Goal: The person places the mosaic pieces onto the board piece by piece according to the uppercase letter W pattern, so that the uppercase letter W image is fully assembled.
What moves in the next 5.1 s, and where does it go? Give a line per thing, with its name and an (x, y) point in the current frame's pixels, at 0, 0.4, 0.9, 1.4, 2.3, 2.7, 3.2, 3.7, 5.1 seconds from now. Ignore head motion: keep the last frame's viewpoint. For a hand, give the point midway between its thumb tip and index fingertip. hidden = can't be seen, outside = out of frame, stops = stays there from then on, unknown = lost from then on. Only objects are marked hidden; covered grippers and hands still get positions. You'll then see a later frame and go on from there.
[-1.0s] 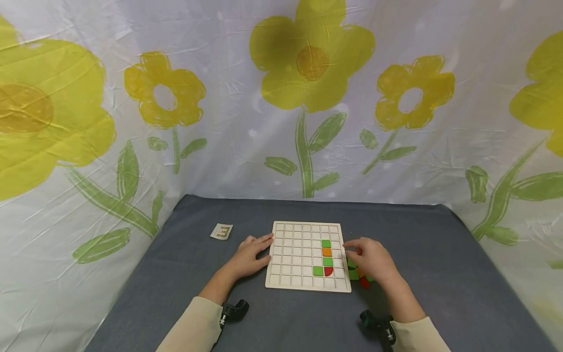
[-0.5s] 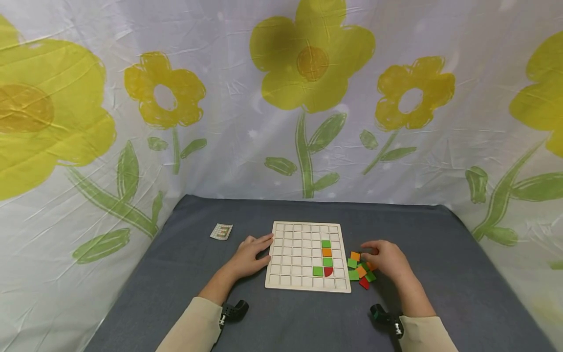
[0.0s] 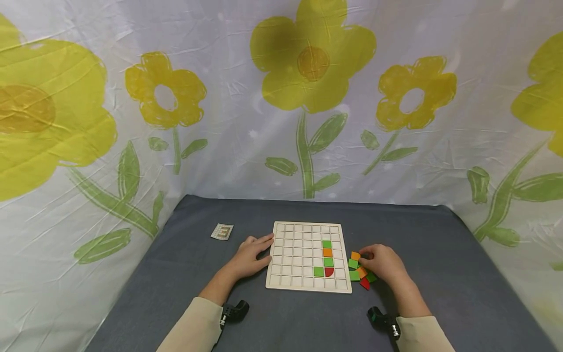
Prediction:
orange square tile: (355, 256) (358, 251) (359, 241) (341, 245) (307, 272) stops
right hand: (351, 256) (353, 252) (354, 243) (336, 247) (305, 269) (302, 270) (303, 270) (329, 247) (346, 257)

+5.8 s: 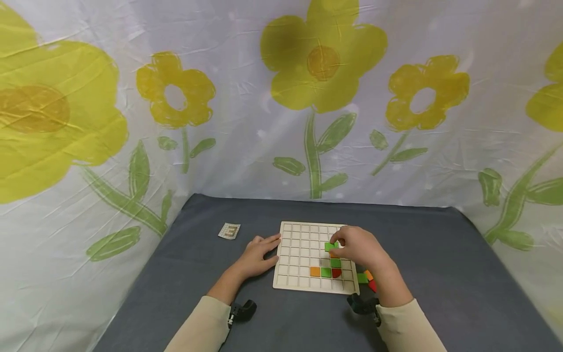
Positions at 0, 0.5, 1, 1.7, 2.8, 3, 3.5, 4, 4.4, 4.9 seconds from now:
green square tile: (330, 246) (315, 255) (313, 259) stops
orange square tile: (380, 267) (380, 267) (380, 267) (380, 267) (380, 267) (380, 267) (381, 266) (382, 258) (368, 244) (344, 237)
right hand: (323, 249) (308, 256) (308, 260) (308, 258) (347, 250) (361, 251) (373, 265) (376, 257) (362, 244) (338, 237)

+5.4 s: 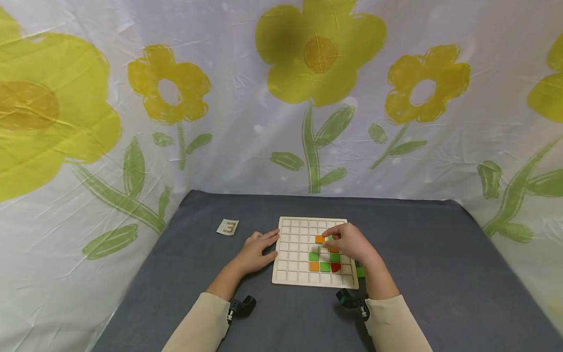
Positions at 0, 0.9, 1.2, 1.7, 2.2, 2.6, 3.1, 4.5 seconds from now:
green square tile: (361, 272) (361, 272) (361, 272) (361, 272) (361, 272) (361, 272) (361, 271) (320, 242)
right hand: (315, 240) (309, 247) (308, 246) (325, 236) (348, 253) (356, 271) (358, 271) (317, 244)

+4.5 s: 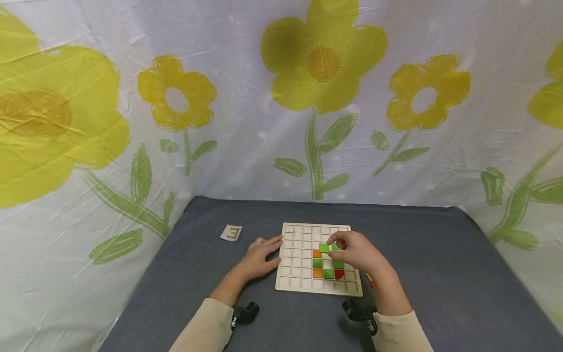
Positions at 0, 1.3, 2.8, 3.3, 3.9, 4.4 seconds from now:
green square tile: (324, 247) (306, 272) stops
right hand: (321, 250) (299, 271) (360, 283) (369, 282) stops

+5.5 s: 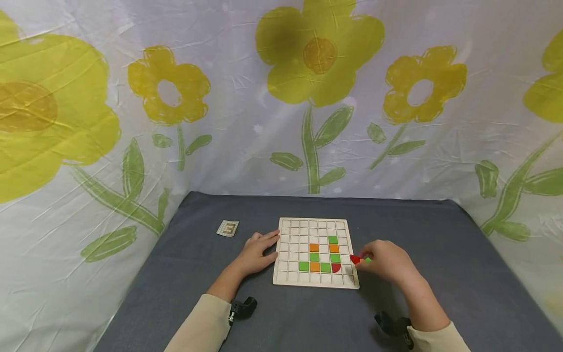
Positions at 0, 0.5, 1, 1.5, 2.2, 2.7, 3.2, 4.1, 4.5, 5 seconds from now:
red quarter-circle tile: (355, 259) (328, 254) (304, 256) (293, 264) stops
right hand: (349, 263) (323, 257) (300, 260) (289, 266) (288, 265) (288, 265) (311, 256) (364, 261) (364, 260) (359, 252)

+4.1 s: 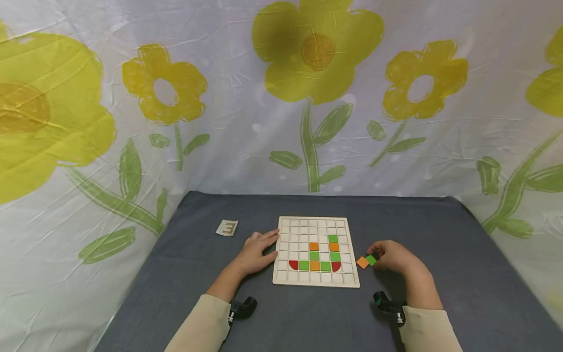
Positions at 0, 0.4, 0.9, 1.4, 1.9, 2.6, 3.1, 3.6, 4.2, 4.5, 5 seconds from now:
green square tile: (371, 260) (371, 260) (366, 250) (344, 245) (315, 244) (294, 255) stops
right hand: (364, 259) (365, 259) (359, 250) (338, 246) (310, 244) (288, 255) (287, 254) (282, 252) (287, 252) (303, 250) (339, 245)

